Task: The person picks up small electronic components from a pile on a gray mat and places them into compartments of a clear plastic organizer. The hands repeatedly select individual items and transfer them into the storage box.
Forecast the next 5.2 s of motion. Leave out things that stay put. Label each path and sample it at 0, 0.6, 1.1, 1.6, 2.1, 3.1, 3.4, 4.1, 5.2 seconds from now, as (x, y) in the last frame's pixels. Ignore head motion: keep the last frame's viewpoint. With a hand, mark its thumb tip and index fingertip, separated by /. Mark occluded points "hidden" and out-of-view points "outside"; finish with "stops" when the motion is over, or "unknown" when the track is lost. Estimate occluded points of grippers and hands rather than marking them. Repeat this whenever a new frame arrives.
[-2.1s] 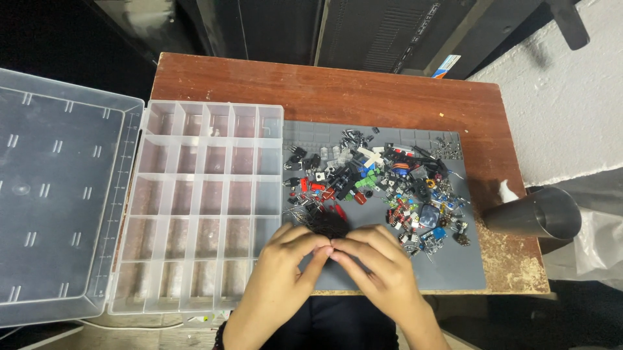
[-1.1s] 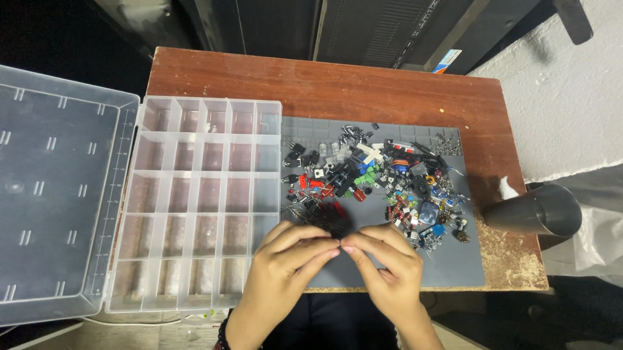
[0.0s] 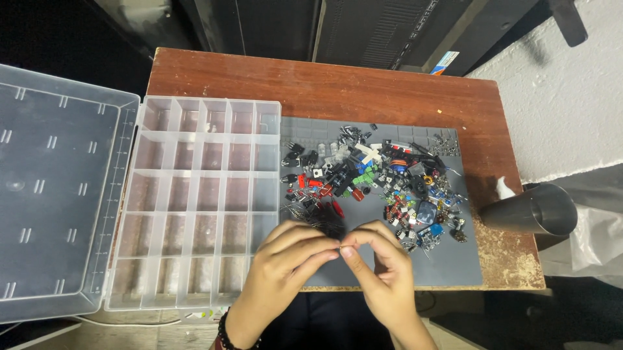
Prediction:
small resistor with thin wire leads: (340, 249) (335, 249) (336, 246) (335, 236) (339, 237) (341, 237) (334, 237) stops
left hand: (333, 253)/(336, 244) (332, 250)/(330, 249) (327, 245)/(333, 244) (329, 236)/(332, 233) (336, 241)/(338, 233) (335, 238)/(337, 238) (331, 241)/(332, 238) (321, 235)/(332, 232) (323, 241)/(331, 238)
right hand: (344, 247)/(341, 249) (337, 253)/(338, 246) (343, 248)/(342, 246) (341, 240)/(337, 238) (344, 240)/(344, 238) (348, 241)/(341, 240) (337, 244)/(335, 237) (343, 234)/(340, 234) (341, 237)/(340, 235)

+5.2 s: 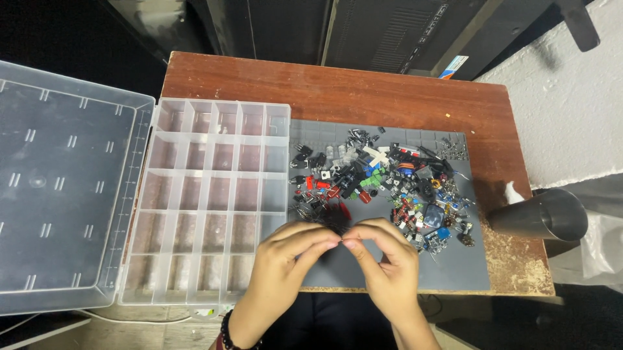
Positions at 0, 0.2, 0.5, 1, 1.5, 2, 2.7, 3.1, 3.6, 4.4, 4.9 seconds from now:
small resistor with thin wire leads: (342, 239) (340, 240) (341, 238) (344, 238) (347, 246) (346, 248) (342, 252) (345, 256) (348, 260) (343, 262) (342, 253)
left hand: (329, 243)/(337, 240) (331, 239)/(336, 240) (335, 241)/(338, 237) (338, 244)/(342, 234) (338, 249)/(339, 246) (339, 249)/(337, 245) (341, 252)/(338, 251) (343, 257)/(340, 259) (341, 266)/(346, 259) (338, 266)/(342, 266) (324, 248)/(332, 242)
right hand: (347, 239)/(346, 238) (344, 245)/(344, 240) (345, 244)/(347, 237) (352, 238)/(350, 234) (349, 245)/(346, 250) (350, 249)/(348, 250) (346, 253)/(347, 255) (347, 257)/(348, 257) (351, 259)/(354, 266) (346, 264)/(348, 269) (356, 258)/(360, 266)

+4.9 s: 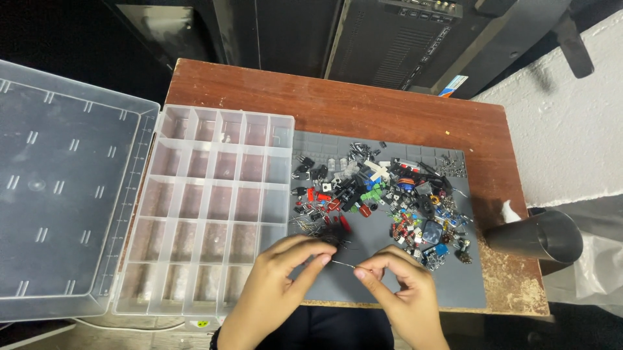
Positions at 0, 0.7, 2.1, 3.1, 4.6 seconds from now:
left hand: (327, 259)/(335, 253) (341, 264)/(342, 259) (341, 268)/(342, 268) (345, 263)/(344, 261) (333, 264)/(339, 263)
right hand: (358, 270)/(361, 278) (349, 268)/(349, 265) (349, 269)/(350, 267) (356, 257)/(352, 265) (347, 263)/(347, 264)

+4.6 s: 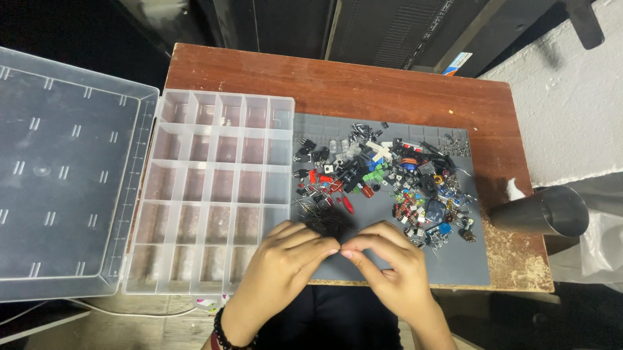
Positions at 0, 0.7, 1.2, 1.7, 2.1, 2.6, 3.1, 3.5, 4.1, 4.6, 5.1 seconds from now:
small resistor with thin wire leads: (341, 249) (318, 251) (283, 273) hidden hidden hidden hidden hidden hidden hidden hidden
small resistor with thin wire leads: hidden hidden hidden hidden hidden (335, 218) (337, 219) (342, 218) (341, 217) (343, 231) (346, 233)
left hand: (331, 251)/(337, 250) (303, 252)/(304, 247) (254, 236)/(256, 238) (270, 235)/(271, 234) (306, 231)/(306, 229) (326, 225)/(327, 206) (331, 228)/(337, 213) (334, 222)/(338, 215) (337, 220)/(337, 215) (334, 230)/(336, 230) (341, 232)/(339, 232)
right hand: (345, 250)/(346, 250) (334, 251)/(334, 256) (286, 272)/(295, 282) (334, 228)/(336, 218) (333, 226)/(333, 218) (343, 222)/(339, 215) (344, 221)/(341, 216) (345, 220)/(344, 218) (347, 221)/(346, 215) (351, 233)/(349, 230) (352, 233)/(349, 235)

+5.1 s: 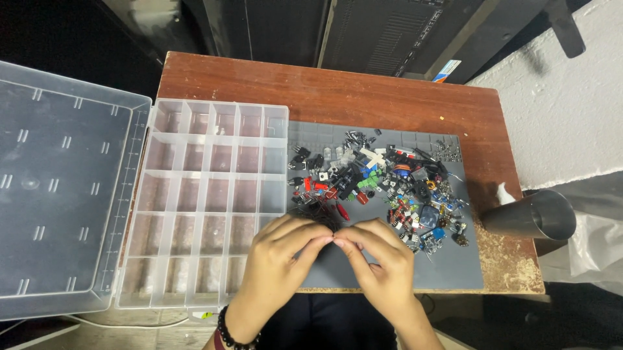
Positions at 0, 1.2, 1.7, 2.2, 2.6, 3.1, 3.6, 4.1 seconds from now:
left hand: (328, 237)/(326, 237) (330, 241)/(332, 238) (330, 244)/(331, 245) (327, 237)/(326, 240) (324, 238)/(323, 238) (332, 246)/(334, 246) (337, 243)/(335, 247) (331, 244)/(330, 248)
right hand: (339, 238)/(337, 239) (336, 245)/(335, 242) (340, 248)/(338, 243) (342, 242)/(340, 243) (345, 245)/(346, 247) (341, 247)/(342, 249) (345, 244)/(348, 248) (339, 246)/(340, 246)

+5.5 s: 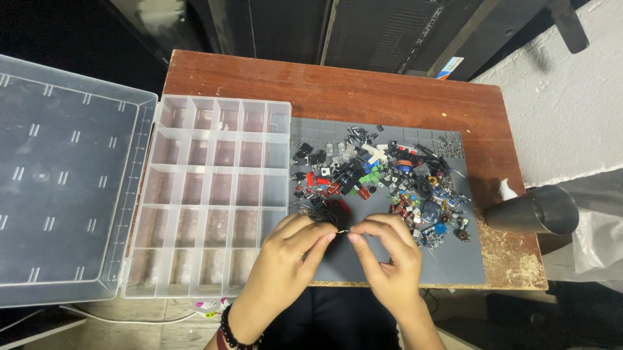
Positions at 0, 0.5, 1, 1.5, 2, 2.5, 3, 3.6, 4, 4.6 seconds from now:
small resistor with thin wire leads: (343, 231) (342, 237) (337, 245) (342, 245) (337, 249) (339, 247) (335, 248) (339, 238) (344, 243) (336, 236)
left hand: (330, 235)/(335, 235) (333, 240)/(337, 238) (330, 246)/(335, 244) (337, 254)/(342, 242) (332, 251)/(332, 252) (337, 251)/(338, 246) (331, 246)/(333, 249) (334, 246)/(336, 235) (330, 241)/(335, 242) (332, 238)/(336, 237)
right hand: (354, 233)/(353, 231) (348, 236)/(348, 238) (341, 247)/(342, 247) (341, 246)/(344, 251) (342, 248)/(341, 251) (341, 247)/(340, 247) (337, 250)/(338, 251) (345, 239)/(346, 238) (345, 242)/(343, 244) (342, 236)/(341, 233)

